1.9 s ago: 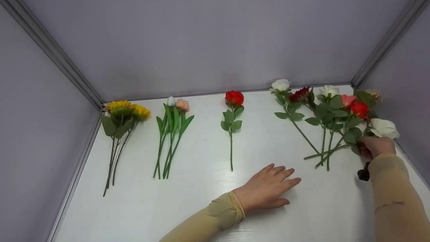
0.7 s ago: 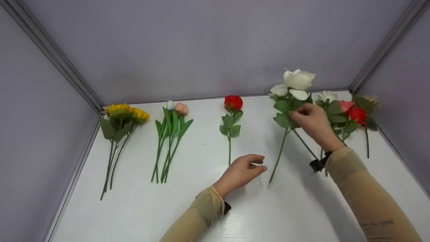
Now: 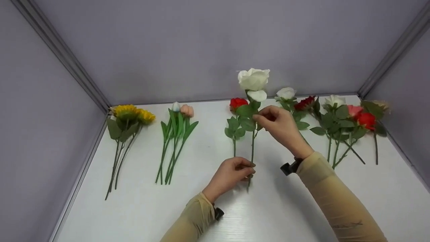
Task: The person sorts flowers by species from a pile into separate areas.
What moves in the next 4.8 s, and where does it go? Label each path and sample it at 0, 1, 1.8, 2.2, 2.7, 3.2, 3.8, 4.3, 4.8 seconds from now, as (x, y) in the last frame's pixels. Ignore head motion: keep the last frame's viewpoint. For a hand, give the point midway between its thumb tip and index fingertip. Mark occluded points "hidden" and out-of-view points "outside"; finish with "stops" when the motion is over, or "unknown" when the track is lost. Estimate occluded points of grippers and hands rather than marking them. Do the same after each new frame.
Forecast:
large white rose: hidden (253, 105) (260, 103) (257, 104) (248, 126) (247, 130) (251, 131) stops
left hand: (254, 168) (258, 170) (258, 174) (257, 174) (240, 164) (236, 166) (259, 172) (289, 190) (290, 193)
right hand: (257, 117) (256, 143) (256, 141) (257, 141) (253, 138) (246, 143) (275, 136) (312, 147) (317, 155)

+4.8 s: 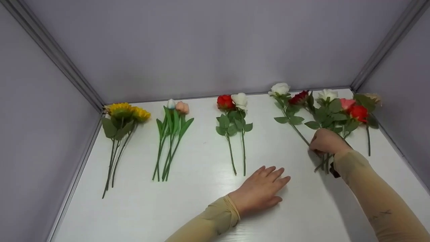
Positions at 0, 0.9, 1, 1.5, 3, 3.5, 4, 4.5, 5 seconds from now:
white rose: (290, 120) (279, 111) (274, 108) (251, 107) (232, 122) (226, 121) (212, 120) (219, 122) (225, 124)
left hand: (285, 186) (267, 140) (264, 129) (256, 116) (230, 139) (226, 138) (213, 134) (219, 132) (225, 135)
right hand: (311, 148) (297, 143) (291, 141) (266, 146) (233, 169) (230, 170) (224, 159) (235, 142) (238, 143)

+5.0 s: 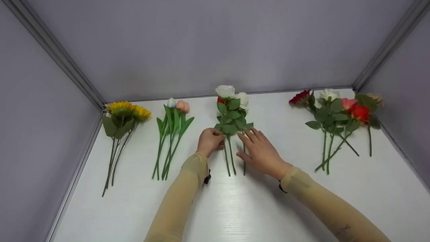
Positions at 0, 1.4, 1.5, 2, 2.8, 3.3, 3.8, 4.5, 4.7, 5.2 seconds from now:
cream sunflower: (370, 118) (370, 118) (370, 118) (370, 118) (371, 120) (371, 119) (377, 103) (273, 99) (243, 108) (230, 118)
left hand: (225, 134) (228, 135) (227, 132) (256, 135) (298, 186) unknown
right hand: (238, 142) (244, 144) (246, 144) (284, 129) (373, 149) (372, 147) (382, 135) (284, 133) (258, 141) (238, 153)

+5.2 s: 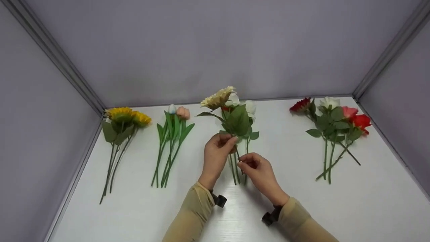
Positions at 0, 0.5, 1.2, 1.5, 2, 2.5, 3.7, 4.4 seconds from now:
cream sunflower: (231, 126) (231, 128) (233, 128) (211, 128) (149, 127) (117, 134) (122, 146) (122, 146)
left hand: (236, 137) (235, 140) (235, 146) (214, 143) (152, 141) (111, 150) (115, 148) (206, 157)
right hand: (239, 161) (235, 168) (232, 171) (224, 164) (188, 161) (174, 170) (181, 172) (236, 147)

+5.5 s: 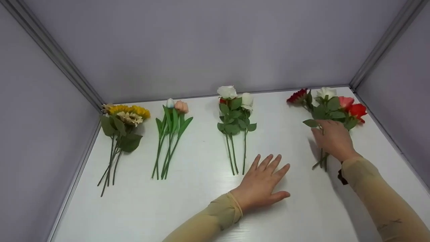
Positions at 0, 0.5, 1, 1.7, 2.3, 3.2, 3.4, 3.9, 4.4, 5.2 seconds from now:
red rose: (350, 124) (350, 124) (348, 127) (353, 128) (306, 110) (254, 120) (250, 119) (248, 120) (249, 120) (245, 121)
left hand: (289, 176) (307, 184) unknown
right hand: (313, 125) (340, 139) (338, 143) (346, 135) (303, 118) (254, 131) (251, 134) (249, 137) (250, 135) (245, 130)

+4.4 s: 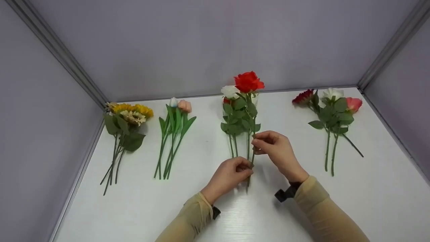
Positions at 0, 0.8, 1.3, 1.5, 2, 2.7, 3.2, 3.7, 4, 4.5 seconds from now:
white rose: (330, 123) (330, 123) (330, 123) (330, 123) (330, 123) (330, 123) (330, 123) (331, 123) (331, 122) (321, 110)
right hand: (253, 137) (249, 131) (247, 133) (246, 133) (247, 134) (313, 123) (327, 135) unknown

